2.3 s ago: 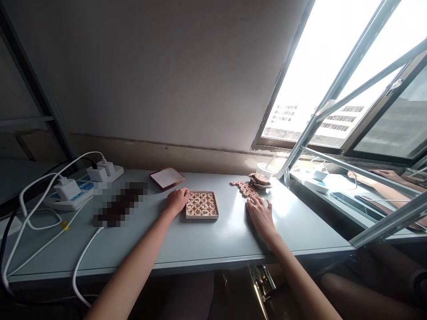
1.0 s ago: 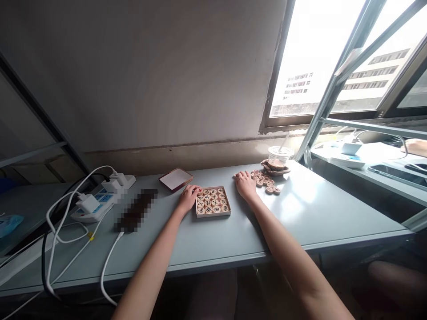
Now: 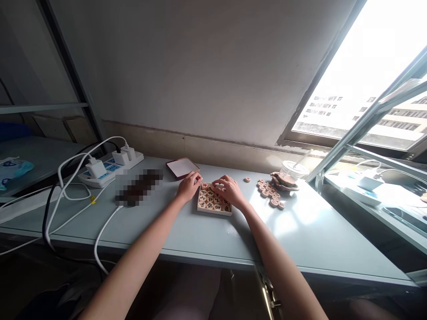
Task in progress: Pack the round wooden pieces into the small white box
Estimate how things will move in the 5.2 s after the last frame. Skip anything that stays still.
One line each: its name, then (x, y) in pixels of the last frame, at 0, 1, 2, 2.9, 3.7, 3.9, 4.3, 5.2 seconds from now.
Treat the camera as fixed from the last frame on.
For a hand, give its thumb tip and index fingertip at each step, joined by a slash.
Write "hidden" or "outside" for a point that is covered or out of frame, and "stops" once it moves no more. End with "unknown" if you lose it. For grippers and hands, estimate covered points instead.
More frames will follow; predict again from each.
round wooden chess piece: (247, 180) (238, 185) (223, 189) (219, 187) stops
round wooden chess piece: hidden hidden hidden hidden (241, 185) (232, 186) (228, 186) (226, 189)
left hand: (202, 178)/(202, 181) (202, 180)/(200, 183) (203, 187)/(199, 196) (202, 189)/(199, 196) stops
right hand: (214, 187)/(213, 184) (237, 183)/(239, 183) (224, 187)/(225, 191) (253, 186)/(259, 181) (243, 185)/(238, 183) (233, 187)/(229, 186) (228, 186)/(227, 185) (257, 188)/(259, 181)

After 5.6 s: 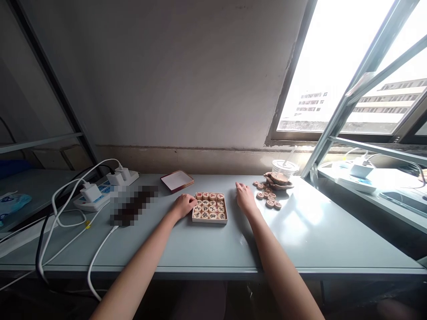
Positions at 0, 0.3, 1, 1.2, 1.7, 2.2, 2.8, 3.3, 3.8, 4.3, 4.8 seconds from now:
round wooden chess piece: hidden (233, 192) (201, 198) (199, 202) stops
round wooden chess piece: hidden hidden (236, 191) (230, 191) (216, 191) (207, 199) stops
round wooden chess piece: hidden hidden hidden hidden hidden hidden hidden (231, 193) (216, 199) (214, 201) (213, 202)
left hand: (195, 202)/(192, 209) (195, 201)/(192, 209) (200, 194)/(193, 208) (202, 200)/(194, 209) (200, 199)/(193, 209) (200, 198)/(193, 209) (195, 198)/(190, 207) stops
right hand: (243, 193)/(237, 185) (235, 190)/(231, 188) (203, 198)/(198, 188) (226, 190)/(221, 184) (216, 191)/(215, 188) (206, 203)/(207, 201) (246, 193)/(248, 190) (231, 193)/(225, 189) (214, 200)/(211, 191) (216, 204)/(215, 200) (223, 187)/(224, 181)

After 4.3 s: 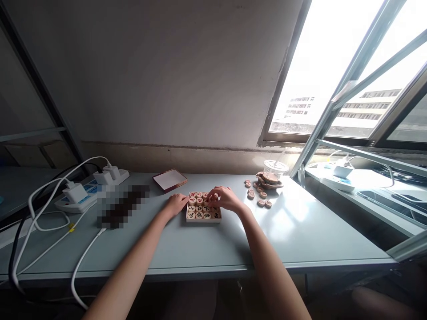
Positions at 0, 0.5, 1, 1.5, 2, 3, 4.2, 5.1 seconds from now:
round wooden chess piece: hidden hidden hidden (228, 191) (214, 200) stops
round wooden chess piece: hidden hidden hidden hidden hidden (235, 201) (188, 207) (193, 202)
round wooden chess piece: hidden hidden hidden hidden hidden hidden (219, 202) (201, 203)
left hand: (189, 197)/(185, 208) (189, 197)/(187, 207) (189, 198)/(187, 208) (189, 198)/(187, 208) (189, 198)/(188, 207) (189, 198)/(187, 208) (193, 208)/(182, 210) (192, 211)/(184, 214)
right hand: (210, 204)/(209, 200) (217, 187)/(218, 180) (233, 190)/(230, 185) (229, 192)/(226, 189) (215, 202)/(215, 198) (234, 202)/(235, 200) (221, 203)/(220, 200) (226, 188)/(225, 183)

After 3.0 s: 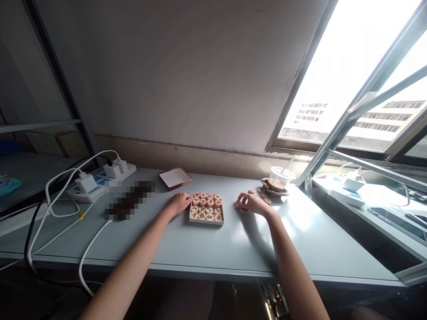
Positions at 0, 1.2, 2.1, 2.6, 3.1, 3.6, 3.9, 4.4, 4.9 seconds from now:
round wooden chess piece: (239, 205) (194, 208) (199, 203) stops
round wooden chess piece: hidden (224, 205) (206, 204) stops
round wooden chess piece: hidden hidden hidden (238, 198) (218, 200) (213, 202) stops
left hand: (193, 197)/(190, 207) (196, 208)/(185, 209) (196, 211)/(187, 213) (194, 213)/(186, 220) (197, 204)/(189, 212) stops
right hand: (236, 205)/(238, 203) (224, 205)/(223, 203) (230, 191)/(229, 186) (236, 195)/(237, 197) (214, 204)/(216, 201) (228, 191)/(228, 189) (251, 194)/(257, 188) (240, 199)/(238, 192) (233, 196)/(232, 196)

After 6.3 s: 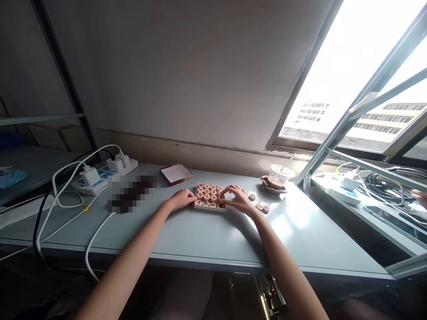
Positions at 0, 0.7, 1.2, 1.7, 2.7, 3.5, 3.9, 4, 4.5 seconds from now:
round wooden chess piece: hidden hidden hidden hidden (238, 196) (207, 198) (203, 198) (202, 198) (199, 200)
right hand: (221, 200)/(223, 197) (220, 200)/(223, 197) (220, 201)/(220, 196) (219, 199)/(214, 198) (240, 192)/(236, 190) (208, 199)/(209, 199) (203, 199)/(203, 197) (204, 199)/(203, 198) (211, 194)/(208, 196)

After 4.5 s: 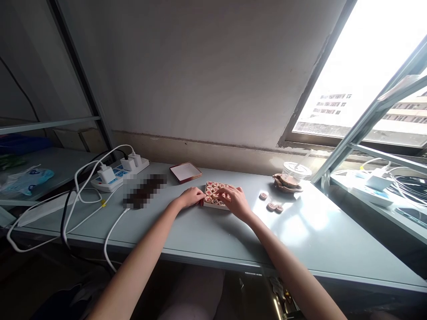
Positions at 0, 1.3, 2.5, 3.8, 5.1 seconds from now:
round wooden chess piece: (263, 196) (216, 198) stops
round wooden chess piece: (271, 206) (271, 206) (256, 205) (222, 201) (222, 201)
round wooden chess piece: (278, 209) (278, 209) hidden (272, 212) (230, 198)
right hand: (220, 193)/(218, 195) (215, 202)/(214, 197) (254, 205)/(252, 201) (272, 211)/(269, 210) (226, 195)/(227, 198)

